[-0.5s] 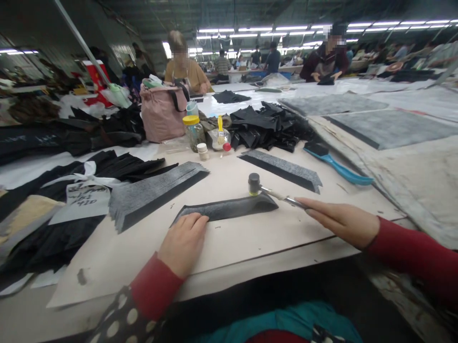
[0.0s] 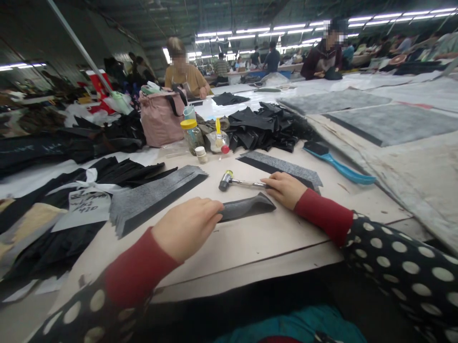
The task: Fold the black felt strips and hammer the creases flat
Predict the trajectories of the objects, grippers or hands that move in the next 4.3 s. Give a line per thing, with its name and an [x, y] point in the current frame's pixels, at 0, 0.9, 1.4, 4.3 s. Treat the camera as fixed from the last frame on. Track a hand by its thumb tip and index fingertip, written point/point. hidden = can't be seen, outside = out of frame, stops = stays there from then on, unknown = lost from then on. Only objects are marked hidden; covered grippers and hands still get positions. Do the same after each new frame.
folded black felt strip: [230, 210] [242, 211] [229, 220] hidden
left hand: [218, 215]/[221, 213] [256, 196]/[258, 201] [256, 195]/[254, 203] [279, 154]/[289, 148]
right hand: [267, 188]/[261, 181] [263, 199]/[255, 190] [260, 192]/[258, 202] [351, 118]/[352, 103]

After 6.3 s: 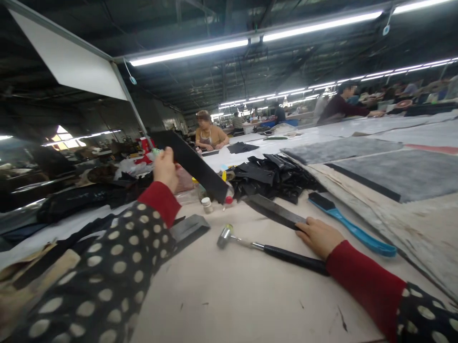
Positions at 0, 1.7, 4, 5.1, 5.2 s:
black felt strip with grey border: [193, 164] [218, 300] stops
black felt strip: hidden [170, 242] outside [223, 274] [228, 286]
left hand: [170, 144]/[176, 156] [200, 240]/[203, 237] outside [164, 308]/[175, 291] [171, 312]/[183, 288]

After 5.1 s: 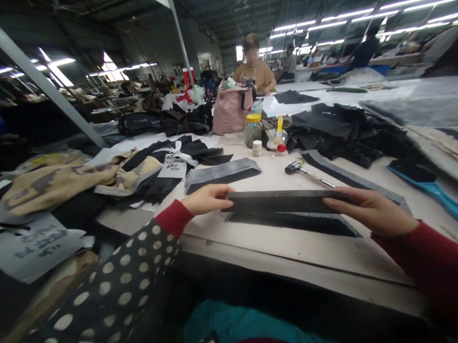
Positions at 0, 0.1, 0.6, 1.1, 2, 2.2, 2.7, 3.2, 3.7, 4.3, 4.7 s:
black felt strip with grey border: [293, 222] [293, 222] [293, 222] [293, 222] [290, 208] [291, 207] [295, 208] [289, 198] [275, 199] [281, 198] [280, 199]
black felt strip: [283, 201] [283, 211] [292, 218] [289, 218] [277, 218] [277, 218] [279, 220] [274, 209] [263, 207] [267, 208] [266, 209]
left hand: [234, 206]/[238, 200] [238, 211]/[242, 201] [239, 214]/[242, 203] [239, 215]/[242, 203] [240, 213]/[242, 207] [240, 214]/[241, 212] [238, 217]/[242, 216] [228, 202]/[241, 205] [315, 220]/[321, 224] [329, 220]/[334, 218] [329, 219]/[336, 218]
right hand: [325, 203]/[323, 206] [329, 209]/[329, 212] [326, 214]/[334, 220] unknown

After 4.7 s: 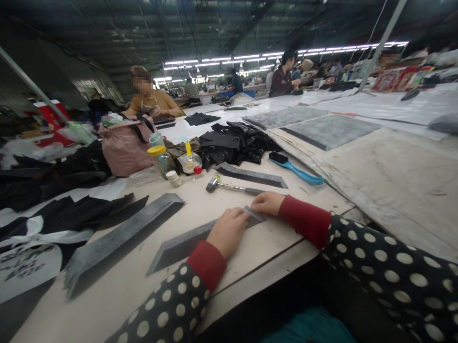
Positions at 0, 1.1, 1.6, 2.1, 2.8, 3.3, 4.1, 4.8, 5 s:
black felt strip with grey border: [200, 232] [200, 232] [202, 230] [198, 233] [208, 229] [201, 230] [200, 230] [234, 215] [232, 215]
black felt strip: [199, 243] [199, 243] [201, 241] [193, 243] [205, 238] [196, 238] [196, 238] [235, 224] [233, 224]
left hand: [247, 222]/[252, 217] [245, 223]/[250, 214] [245, 224]/[250, 217] [247, 225]/[245, 216] [250, 226]/[240, 208] [236, 214]/[241, 211] [235, 214]/[240, 216] [229, 215]/[236, 212] [228, 215]/[236, 213]
right hand: [252, 209]/[252, 212] [256, 219]/[251, 220] [263, 223]/[257, 226] [266, 223]/[263, 230] [241, 213]/[241, 213] [248, 212]/[242, 210] [250, 210]/[244, 214] [247, 211]/[245, 208] [249, 212]/[237, 211]

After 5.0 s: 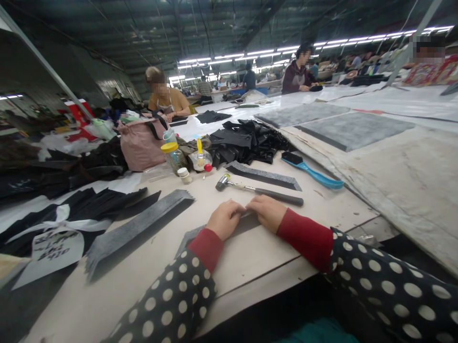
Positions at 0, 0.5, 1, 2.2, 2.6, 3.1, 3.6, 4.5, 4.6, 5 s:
black felt strip with grey border: [242, 215] [239, 216] [234, 221] [218, 225] [217, 228] [237, 220] [239, 220] [242, 240] [243, 247] [247, 255]
black felt strip: [242, 224] [239, 226] [235, 230] [219, 235] [217, 237] [241, 225] [241, 226] [236, 247] [237, 255] [241, 262]
left hand: [238, 215]/[246, 213] [232, 216]/[242, 214] [226, 220]/[235, 221] [204, 227]/[212, 222] [200, 230]/[208, 228] [189, 233]/[197, 226] [185, 235]/[198, 235] [211, 233]/[213, 223] [215, 233]/[218, 221] [219, 239]/[222, 228]
right hand: [259, 213]/[246, 212] [245, 217]/[249, 218] [245, 218]/[240, 220] [225, 226]/[229, 226] [223, 227]/[215, 227] [215, 229]/[213, 230] [207, 234]/[206, 236] [270, 262]/[257, 251] [268, 267]/[256, 257] [221, 211]/[221, 208]

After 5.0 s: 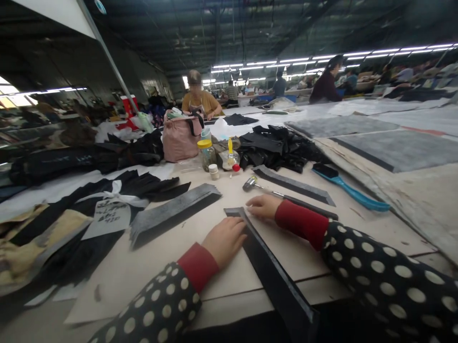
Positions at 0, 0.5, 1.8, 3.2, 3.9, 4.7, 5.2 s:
black felt strip with grey border: [272, 258] [275, 261] [271, 258] [271, 262] [269, 262] [284, 226] [268, 220]
black felt strip: [266, 264] [268, 267] [265, 264] [264, 268] [263, 268] [284, 235] [268, 225]
left hand: [245, 236]/[249, 226] [245, 237]/[246, 229] [229, 220]/[231, 207] [235, 216]/[235, 217] [235, 215]/[241, 214] [235, 218]/[230, 223] [230, 216]/[229, 218]
right hand: [249, 210]/[247, 207] [234, 212]/[229, 211] [236, 211]/[231, 210] [248, 207]/[243, 206] [249, 211]/[243, 214] [267, 208]/[266, 203] [241, 210]/[242, 213]

